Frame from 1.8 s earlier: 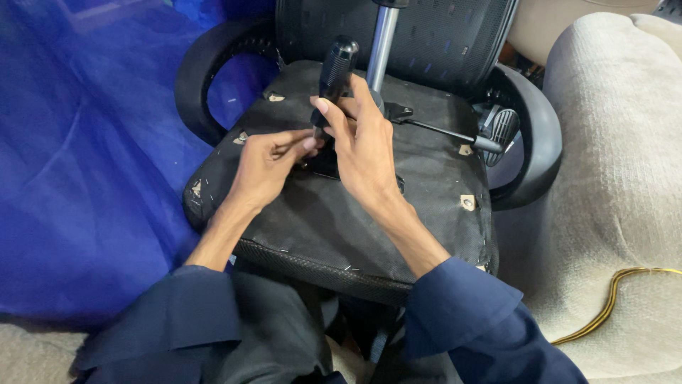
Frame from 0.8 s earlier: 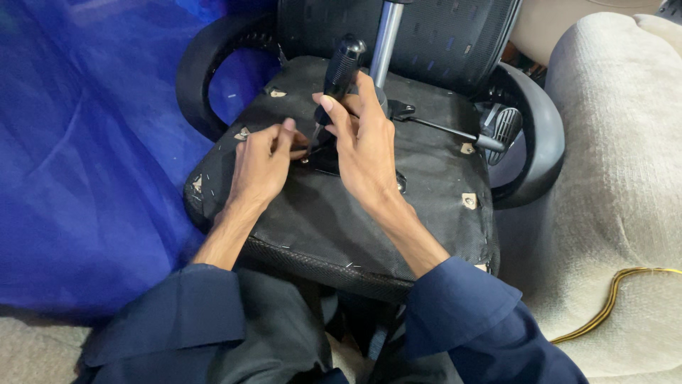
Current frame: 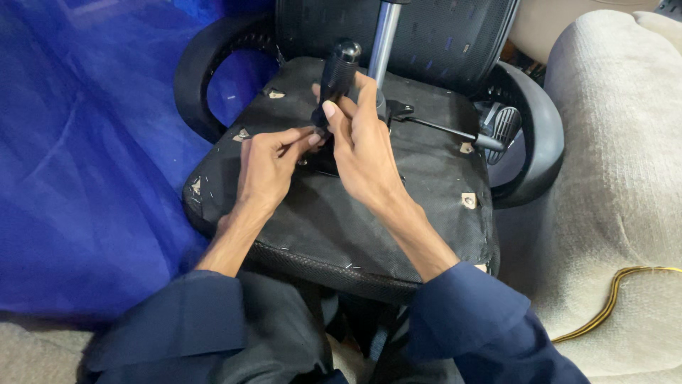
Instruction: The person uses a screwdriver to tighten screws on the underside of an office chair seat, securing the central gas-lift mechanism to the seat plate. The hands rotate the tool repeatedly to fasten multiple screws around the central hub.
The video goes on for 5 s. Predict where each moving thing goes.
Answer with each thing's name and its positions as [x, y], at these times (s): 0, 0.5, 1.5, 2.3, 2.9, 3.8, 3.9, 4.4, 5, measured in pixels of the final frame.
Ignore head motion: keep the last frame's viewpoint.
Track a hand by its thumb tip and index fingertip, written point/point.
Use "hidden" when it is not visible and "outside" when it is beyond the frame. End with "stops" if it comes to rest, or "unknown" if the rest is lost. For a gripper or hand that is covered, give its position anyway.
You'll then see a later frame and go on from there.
black-handled screwdriver: [334, 87] [340, 93] [344, 100] [345, 96] [330, 86] [333, 86] [331, 85] [326, 84] [326, 82]
left hand: [315, 138]/[318, 126] [322, 142]/[314, 135] [316, 142]/[322, 131] [294, 161]/[306, 136] [298, 163]/[309, 140] [300, 155]/[306, 139] [301, 156]/[306, 140] [305, 168]/[313, 145] [298, 164]/[312, 140]
right hand: [328, 101]/[341, 68] [315, 109]/[334, 101] [333, 117]/[347, 94] [340, 111]/[358, 82] [326, 108]/[338, 63] [328, 104]/[337, 65] [328, 104]/[336, 64] [324, 103]/[336, 56] [320, 102]/[336, 54]

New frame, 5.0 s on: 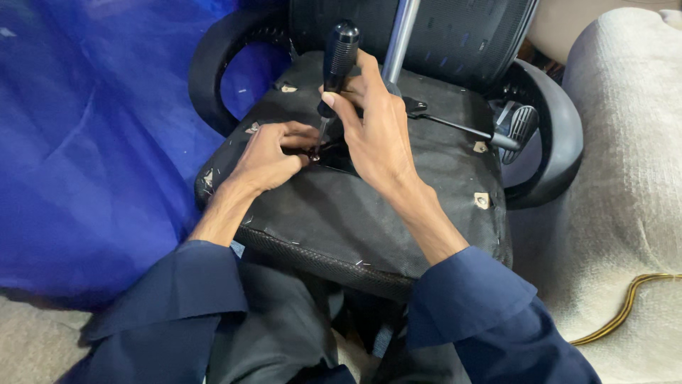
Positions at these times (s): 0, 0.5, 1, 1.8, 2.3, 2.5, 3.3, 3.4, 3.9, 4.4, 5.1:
left hand: [304, 159]/[319, 135] [315, 145]/[314, 134] [312, 145]/[312, 132] [309, 142]/[311, 130] [315, 146]/[308, 137] [312, 146]/[309, 135] [327, 137]/[318, 130] [328, 136]/[320, 132] [328, 140]/[314, 135] [325, 137]/[316, 131] [326, 133]/[330, 124]
right hand: [328, 95]/[345, 46] [329, 92]/[350, 44] [332, 92]/[354, 44] [322, 94]/[337, 27] [313, 102]/[328, 69] [320, 99]/[322, 65] [311, 98]/[328, 71] [317, 95]/[333, 59] [302, 106]/[315, 80] [314, 99]/[319, 78] [329, 95]/[335, 78]

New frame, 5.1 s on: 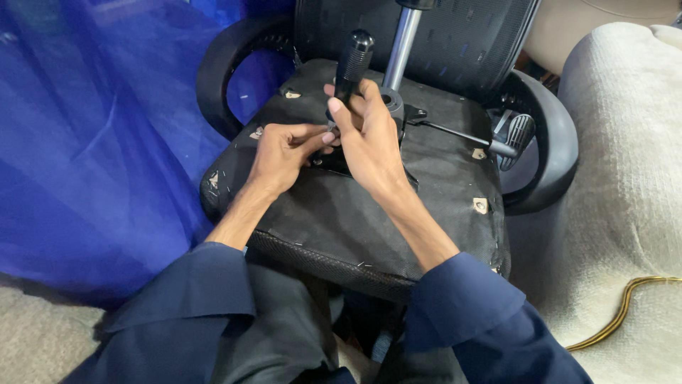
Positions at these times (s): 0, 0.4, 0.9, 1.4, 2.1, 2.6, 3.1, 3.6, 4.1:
black-handled screwdriver: [345, 82] [349, 92] [344, 101] [348, 92] [349, 91] [351, 92] [348, 89] [346, 86] [335, 90]
left hand: [330, 138]/[334, 130] [332, 139]/[333, 131] [333, 147]/[329, 141] [333, 135]/[333, 128] [328, 130]/[334, 125] [330, 134]/[336, 121] [328, 124]/[336, 117] [327, 124]/[336, 113] [332, 131]/[331, 125]
right hand: [334, 101]/[340, 85] [332, 105]/[345, 93] [320, 122]/[334, 97] [335, 106]/[351, 79] [339, 108]/[359, 71] [337, 100]/[366, 63] [337, 103]/[349, 73] [336, 98]/[350, 60] [318, 108]/[335, 80]

